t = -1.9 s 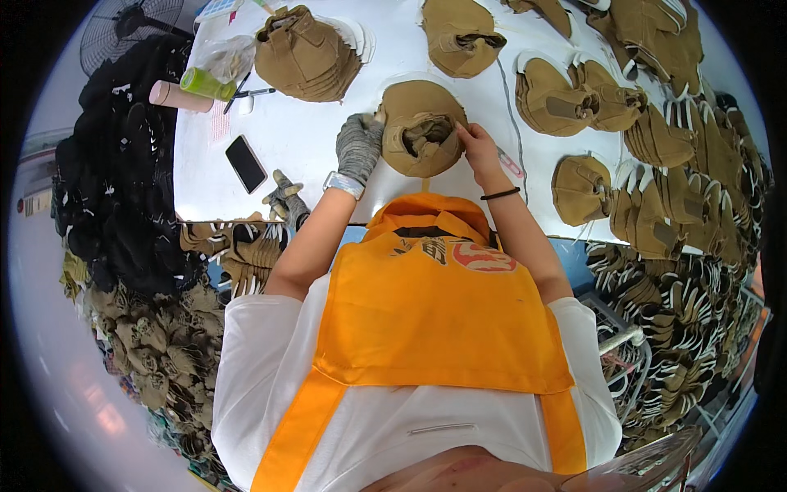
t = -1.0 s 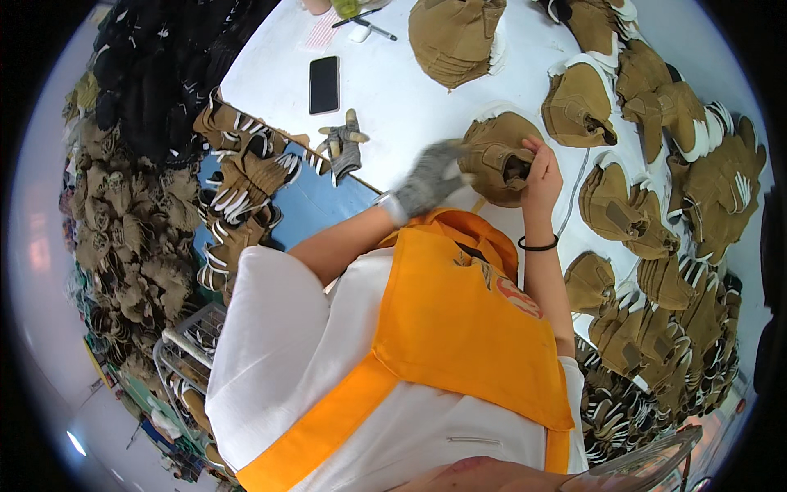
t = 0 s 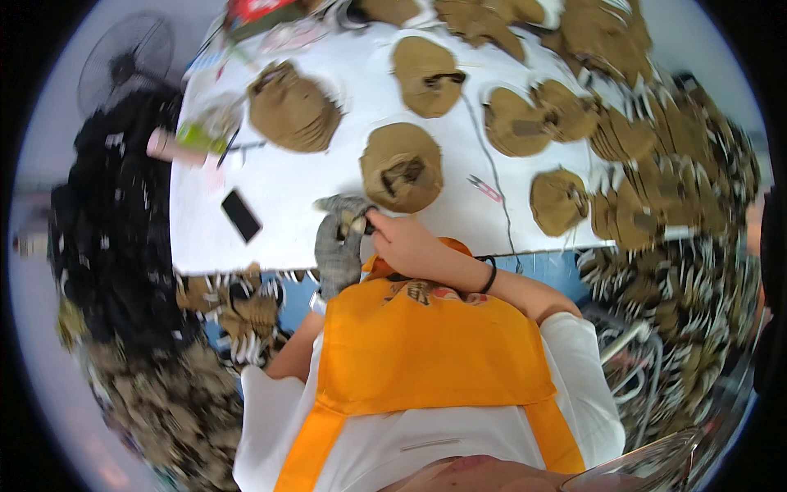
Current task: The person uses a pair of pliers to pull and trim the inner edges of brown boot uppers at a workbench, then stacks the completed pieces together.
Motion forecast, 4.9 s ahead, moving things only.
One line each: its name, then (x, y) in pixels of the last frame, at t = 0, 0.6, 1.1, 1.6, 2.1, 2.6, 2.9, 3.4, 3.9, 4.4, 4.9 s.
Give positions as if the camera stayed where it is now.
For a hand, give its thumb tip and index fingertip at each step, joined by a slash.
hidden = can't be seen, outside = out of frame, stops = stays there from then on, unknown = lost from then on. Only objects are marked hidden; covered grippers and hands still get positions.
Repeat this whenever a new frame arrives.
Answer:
stack of brown boot uppers: (402, 166) (402, 166) (402, 166) (402, 166) (402, 166) (402, 166) (402, 166) (407, 166) (378, 173) (384, 163) (386, 158)
left hand: (358, 222)/(354, 216) (444, 230)/(443, 216) (476, 230)/(479, 222) (480, 241)/(482, 228) (521, 231)/(526, 221) (489, 218)/(495, 204) (481, 268)/(490, 257) (396, 175)/(379, 148) (377, 186)/(371, 171) (370, 177)/(366, 165) (367, 181)/(365, 169)
right hand: (376, 235)/(371, 222) (426, 205)/(418, 191) (512, 164)/(473, 136) (478, 133)/(476, 115) (458, 168)/(461, 141) (501, 138)/(501, 117) (454, 192)/(446, 178) (419, 181)/(424, 153) (392, 182)/(396, 168) (427, 177)/(424, 165) (438, 93)/(446, 74)

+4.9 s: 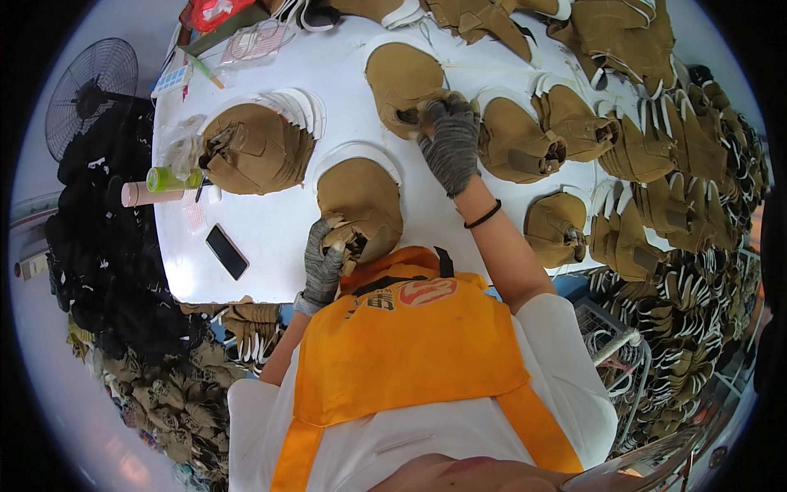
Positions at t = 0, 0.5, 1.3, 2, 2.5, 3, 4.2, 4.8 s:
pink-handled thread snips: (477, 215) (477, 215) (477, 215) (477, 215) (477, 215) (470, 213) (434, 220) (438, 221)
brown boot upper: (406, 86) (412, 86) (350, 165) (281, 142) (265, 143) (262, 151) (252, 167) (261, 162)
stack of brown boot uppers: (359, 207) (355, 214) (360, 244) stops
left hand: (339, 242)/(337, 219) (340, 239)/(339, 217) (279, 197)/(344, 145) (347, 250)/(321, 179) (292, 237)/(273, 166) (282, 228)/(272, 163) (308, 265)/(285, 181) (300, 261)/(292, 180)
right hand: (415, 122)/(423, 97) (424, 130)/(432, 116) (442, 196)/(442, 164) (456, 237)/(456, 221) (482, 194)/(491, 181) (477, 217)/(486, 211) (452, 236)/(464, 195) (449, 241)/(457, 207)

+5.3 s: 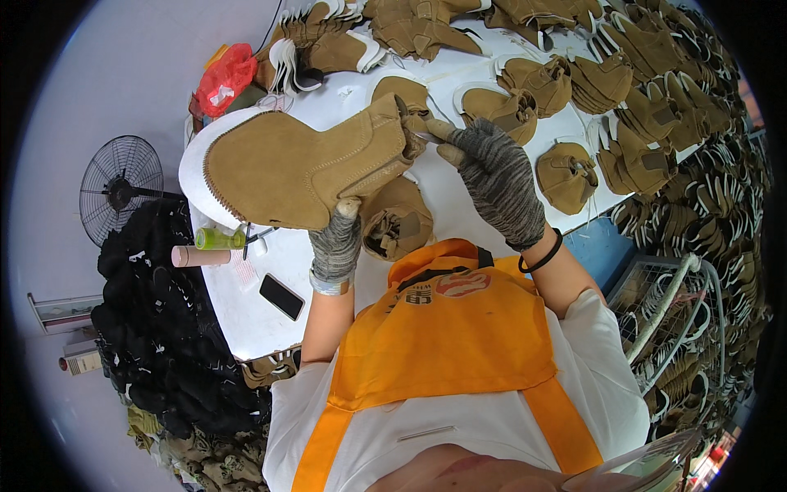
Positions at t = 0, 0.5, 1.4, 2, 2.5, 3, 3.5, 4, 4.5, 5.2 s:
pink-handled thread snips: (432, 138) (439, 143) (440, 164) (447, 171) (449, 175) (451, 179) (467, 183) (474, 184) (471, 211) (471, 211)
brown boot upper: (299, 162) (310, 154) (325, 149) (329, 147) (331, 148) (328, 144) (328, 141) (352, 150) (334, 153) (344, 148)
left hand: (347, 205)/(328, 165) (347, 204)/(332, 167) (340, 208)/(332, 161) (336, 202)/(333, 159) (335, 202)/(331, 161) (332, 202)/(328, 163) (353, 197)/(331, 172) (317, 177)/(336, 147) (317, 187)/(335, 158) (318, 173)/(339, 146)
right hand: (448, 156)/(440, 130) (458, 150)/(441, 121) (449, 172)/(442, 150) (459, 179)/(446, 158) (460, 183)/(447, 161) (463, 185)/(451, 158) (473, 162)/(456, 142) (481, 193)/(477, 180) (467, 187)/(464, 172) (434, 161)/(423, 121)

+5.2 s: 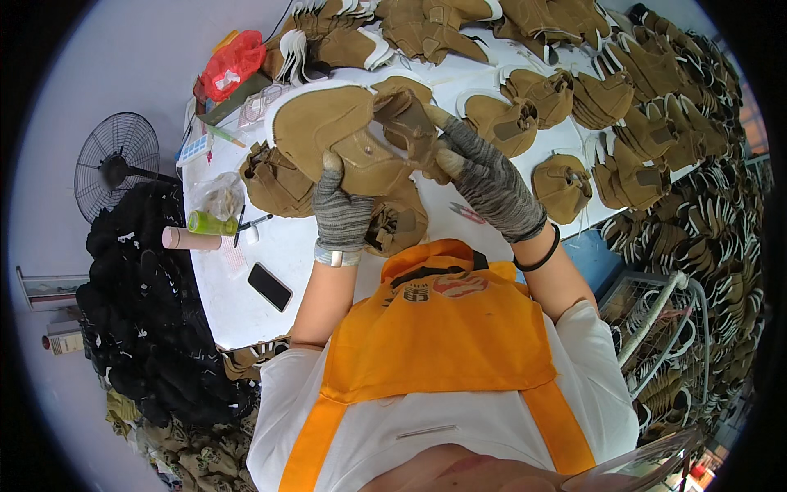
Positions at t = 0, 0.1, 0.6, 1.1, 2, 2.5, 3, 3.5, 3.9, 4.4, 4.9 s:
brown boot upper: (354, 135) (366, 141) (338, 130) (349, 126) (356, 163) (417, 134) (408, 119) (395, 118) (384, 120) (412, 146) (379, 123)
left hand: (325, 158)/(347, 134) (328, 151)/(354, 129) (313, 168)/(338, 133) (315, 168)/(338, 137) (398, 180)/(400, 139) (331, 270)/(330, 267) (339, 258)/(338, 241) (367, 142)/(371, 104) (342, 135)/(354, 111) (370, 144)/(385, 122) (340, 136)/(347, 112)
right hand: (442, 154)/(433, 116) (448, 152)/(434, 116) (459, 167)/(451, 112) (452, 153)/(440, 139) (457, 162)/(437, 126) (510, 140)/(497, 109) (502, 127)/(490, 105) (482, 158)/(480, 122) (457, 164)/(454, 126) (490, 114)/(468, 111) (496, 142)/(487, 132)

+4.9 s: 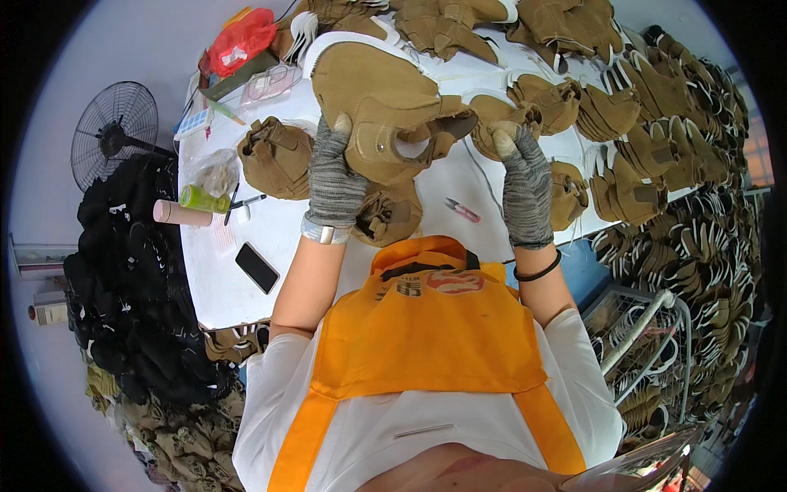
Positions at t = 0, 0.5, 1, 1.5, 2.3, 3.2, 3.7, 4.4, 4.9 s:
brown boot upper: (384, 111) (379, 107) (344, 96) (498, 155) (483, 135) (487, 157) (498, 169) (376, 181) (381, 198)
left hand: (343, 120)/(353, 97) (340, 136)/(339, 92) (331, 139)/(300, 98) (440, 206)/(458, 199) (426, 188)/(437, 165) (441, 187)/(454, 179) (441, 195)/(456, 188) (329, 206)/(342, 181) (352, 216)/(346, 204)
right hand: (500, 141)/(491, 131) (468, 142)/(455, 118) (460, 164)/(460, 137) (475, 149)/(459, 139) (437, 167)/(441, 141) (584, 184)/(583, 174) (559, 210)/(567, 191) (418, 153)/(410, 146) (405, 165)/(412, 171)

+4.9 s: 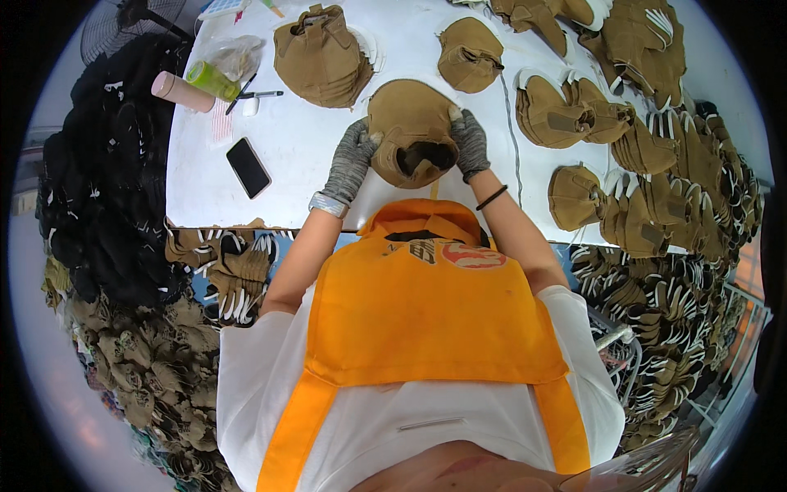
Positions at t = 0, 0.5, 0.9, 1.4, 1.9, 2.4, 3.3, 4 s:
brown boot upper: (412, 132) (408, 136) (411, 127) (413, 99) (412, 99) (416, 100) (431, 101) (431, 101)
stack of brown boot uppers: hidden (407, 153) (412, 136) (413, 105) (415, 107) (417, 105) (430, 105) (430, 105)
brown boot upper: (470, 54) (470, 54) (470, 54) (470, 54) (470, 54) (474, 49) (503, 56) (541, 29)
left hand: (377, 139)/(373, 125) (371, 127)/(368, 112) (420, 178)/(385, 118) (422, 135)/(399, 83) (414, 133)/(401, 96) (411, 146)/(385, 95) (410, 128)/(378, 69) (489, 2)/(497, 5)
right hand: (451, 108)/(452, 116) (437, 122)/(448, 119) (448, 113)/(439, 103) (441, 85)/(424, 86) (431, 82)/(435, 69) (486, 66)/(489, 64) (552, 40)/(546, 39) (624, 39)/(606, 28)

